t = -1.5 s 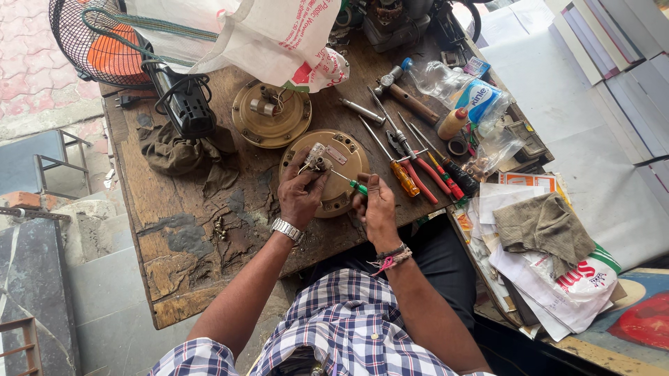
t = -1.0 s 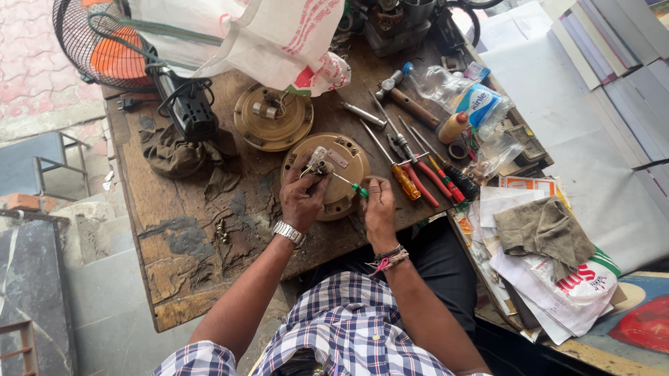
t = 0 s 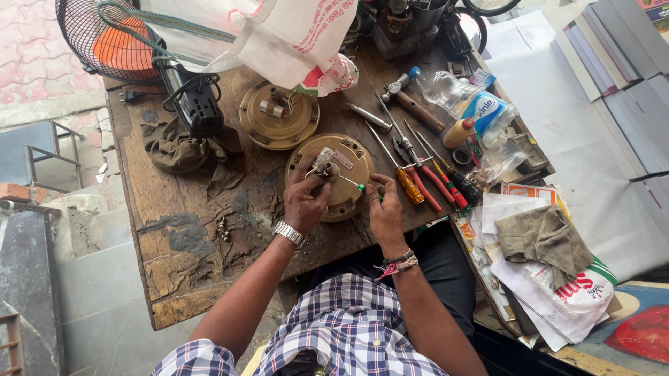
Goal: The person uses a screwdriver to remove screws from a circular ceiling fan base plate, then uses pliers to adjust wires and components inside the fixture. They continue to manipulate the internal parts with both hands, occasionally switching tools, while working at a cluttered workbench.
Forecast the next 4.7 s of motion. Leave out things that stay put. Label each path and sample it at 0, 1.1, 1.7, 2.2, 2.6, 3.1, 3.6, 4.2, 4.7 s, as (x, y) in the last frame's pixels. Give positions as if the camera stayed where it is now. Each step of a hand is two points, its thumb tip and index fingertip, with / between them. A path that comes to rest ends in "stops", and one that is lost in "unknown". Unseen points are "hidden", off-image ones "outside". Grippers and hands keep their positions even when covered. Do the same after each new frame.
green-handled screwdriver: (359, 186) (470, 217) (472, 215) (473, 210) (471, 206) (470, 209) (470, 210) (470, 208) (450, 206)
left hand: (328, 186)/(331, 177) (310, 266)/(286, 227) (312, 266)/(282, 227) (310, 264)/(282, 228) (309, 263)/(281, 228) (310, 265)/(281, 227) (308, 264)/(277, 226) (308, 263)/(277, 227) (324, 216)/(293, 187)
right hand: (367, 184)/(372, 177) (456, 234)/(467, 216) (447, 234)/(466, 211) (452, 229)/(468, 209) (451, 229)/(469, 209) (451, 230)/(466, 211) (450, 226)/(466, 209) (447, 220)/(465, 200) (443, 209)/(451, 203)

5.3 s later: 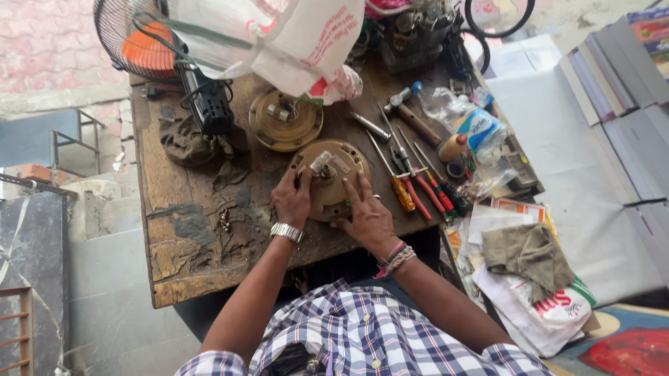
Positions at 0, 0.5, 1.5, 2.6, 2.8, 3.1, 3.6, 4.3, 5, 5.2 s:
green-handled screwdriver: (347, 204) (350, 203) (355, 200) (334, 182) (336, 183) (338, 190) (356, 190) (346, 180) (354, 177) (356, 180)
round tan ceiling fan motor housing: (329, 181) (352, 161) (337, 171) stops
small white capacitor with wires: (321, 162) (321, 162) (334, 153) stops
left hand: (310, 167)/(308, 172) (334, 138)/(330, 135) (302, 177)/(300, 174) (318, 176)/(319, 171) (318, 172)/(314, 171) (309, 151)/(304, 155) (323, 181)/(322, 177) (330, 166)/(326, 161) (329, 178)/(333, 168) (332, 177)/(333, 167)
right hand: (335, 222)/(348, 178) (347, 200)/(368, 163) (342, 213)/(355, 173) (321, 179)/(324, 175) (323, 178)/(328, 176) (331, 189)/(334, 181) (343, 186)/(347, 183) (334, 175)/(337, 165) (337, 174)/(340, 176) (342, 178)/(348, 183)

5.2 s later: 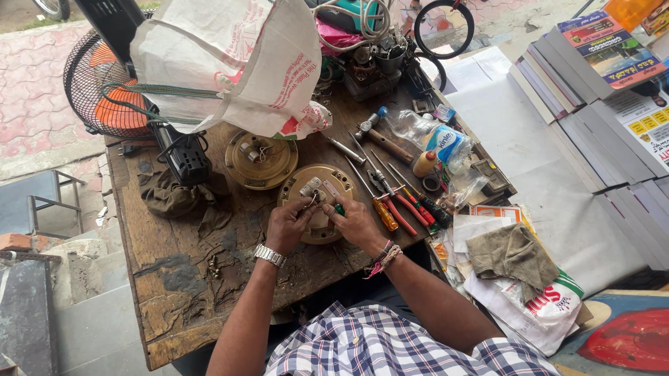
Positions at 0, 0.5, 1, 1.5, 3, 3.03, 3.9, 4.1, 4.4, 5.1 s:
green-handled screwdriver: (338, 208) (333, 208) (324, 209) (318, 210) (335, 208) (334, 212) (321, 208) (320, 210) (316, 212) (342, 236)
left hand: (314, 208)/(314, 199) (313, 209)/(315, 198) (310, 204)/(309, 197) (303, 192)/(301, 195) (318, 208)/(320, 203) (318, 208)/(320, 203) (306, 204)/(305, 201) (304, 204)/(304, 205) (298, 196)/(297, 198) (286, 208)/(292, 207)
right hand: (324, 208)/(330, 212) (320, 211)/(322, 199) (312, 211)/(315, 203) (313, 215)/(317, 202) (324, 211)/(326, 210) (325, 213)/(327, 209) (313, 211)/(311, 200) (309, 212)/(309, 203) (311, 216)/(311, 209) (328, 238)/(325, 228)

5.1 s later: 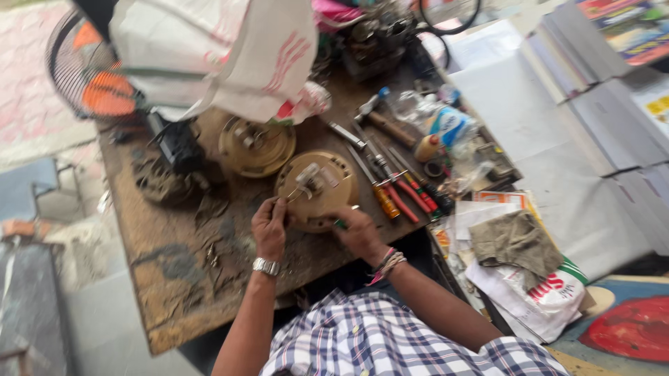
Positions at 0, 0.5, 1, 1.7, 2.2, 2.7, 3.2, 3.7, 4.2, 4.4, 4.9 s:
green-handled screwdriver: (341, 223) (338, 220) (349, 193) (339, 191) stops
left hand: (283, 195)/(290, 195) (277, 203)/(280, 199) (328, 194)/(289, 163) (314, 202)/(318, 168) stops
right hand: (327, 226)/(324, 216) (326, 224)/(325, 212) (344, 200)/(347, 191) (345, 184)/(342, 186) (345, 184)/(342, 188) (339, 181)/(331, 179) (340, 183)/(334, 180) (340, 176)/(336, 165) (341, 174)/(336, 165) (343, 171)/(343, 162) (343, 174)/(344, 163)

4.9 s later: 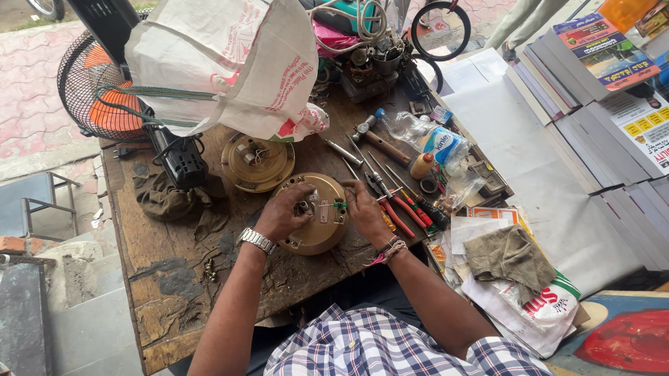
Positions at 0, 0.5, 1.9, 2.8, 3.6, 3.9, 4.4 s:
green-handled screwdriver: (338, 205) (337, 206) (336, 203) (368, 199) (350, 222) hidden hidden
small white capacitor with wires: (311, 195) (312, 196) (310, 198) hidden (205, 239) stops
left hand: (311, 217)/(314, 186) (310, 217)/(313, 187) (312, 214)/(315, 185) (207, 217)/(196, 215) (298, 215)/(285, 206) (282, 218)/(280, 218) (303, 210)/(298, 197)
right hand: (341, 190)/(342, 180) (341, 192)/(341, 180) (338, 192)/(336, 182) (378, 195)/(371, 195) (351, 233)/(351, 213) (331, 240)/(331, 218) (334, 235)/(332, 211)

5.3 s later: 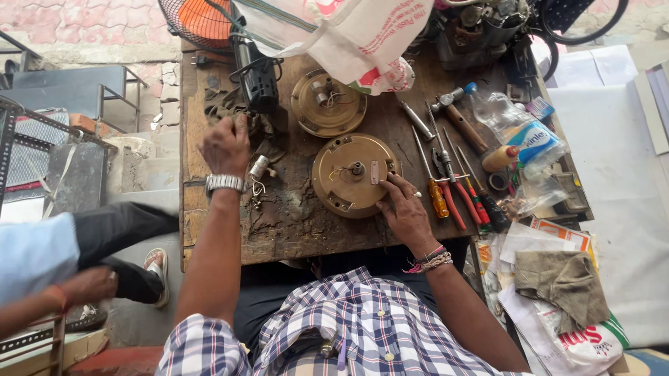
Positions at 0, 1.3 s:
dark olive crumpled rag: (232, 113) (356, 128)
left hand: (250, 120)/(235, 124) (361, 220)/(323, 173)
right hand: (379, 204)/(382, 181) (368, 170)/(359, 150)

